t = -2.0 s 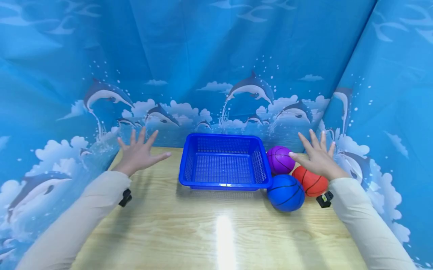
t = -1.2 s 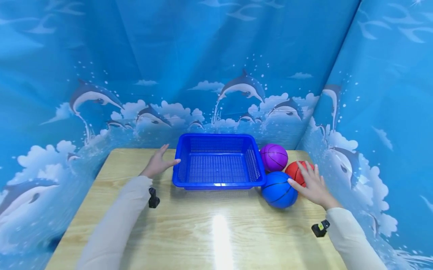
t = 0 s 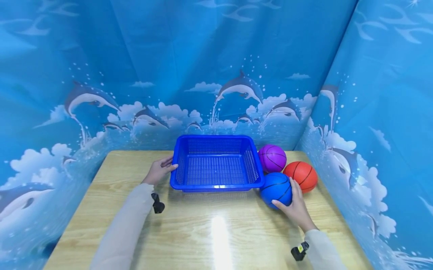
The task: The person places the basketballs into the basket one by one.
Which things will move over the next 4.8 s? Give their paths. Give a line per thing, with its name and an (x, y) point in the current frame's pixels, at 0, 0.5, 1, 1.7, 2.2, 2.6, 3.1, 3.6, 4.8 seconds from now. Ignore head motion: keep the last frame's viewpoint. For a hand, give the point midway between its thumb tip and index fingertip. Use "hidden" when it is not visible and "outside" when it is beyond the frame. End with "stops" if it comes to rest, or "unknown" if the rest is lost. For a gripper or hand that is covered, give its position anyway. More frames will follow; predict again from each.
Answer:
blue basketball: (276, 191) (277, 190) (283, 193) (275, 175) (241, 161) (220, 158) (205, 158) (198, 162) (193, 166)
right hand: (282, 189) (282, 189) (290, 192) (283, 175) (248, 161) (225, 157) (209, 155) (200, 158) (194, 163)

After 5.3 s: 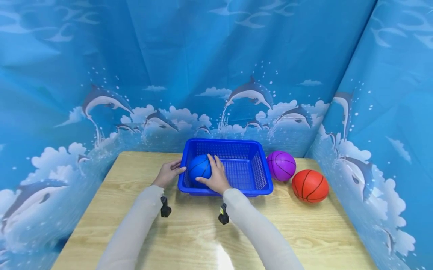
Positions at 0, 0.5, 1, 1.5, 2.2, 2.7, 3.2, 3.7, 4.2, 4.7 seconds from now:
orange-red basketball: (311, 187) (311, 187) (311, 187) (311, 187) (311, 187) (309, 186) (311, 186) (312, 187) (316, 182) (308, 168)
right hand: (201, 166) (207, 163) (230, 157) (260, 159) (304, 171) (315, 182) (317, 184) (317, 185) (323, 181) (314, 168)

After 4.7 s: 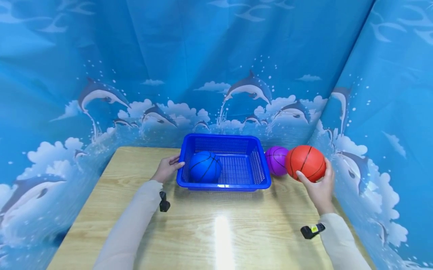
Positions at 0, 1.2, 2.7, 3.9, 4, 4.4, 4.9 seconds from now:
orange-red basketball: (306, 164) (247, 160) (237, 168) (240, 171) stops
right hand: (312, 163) (249, 158) (238, 165) (250, 154) (256, 150) (279, 148) (284, 154)

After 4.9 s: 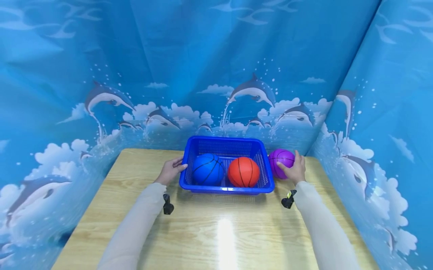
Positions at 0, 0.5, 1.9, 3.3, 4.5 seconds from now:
purple basketball: (282, 164) (282, 164) (286, 157) (235, 142) (226, 145)
right hand: (288, 156) (286, 161) (292, 156) (238, 139) (230, 141)

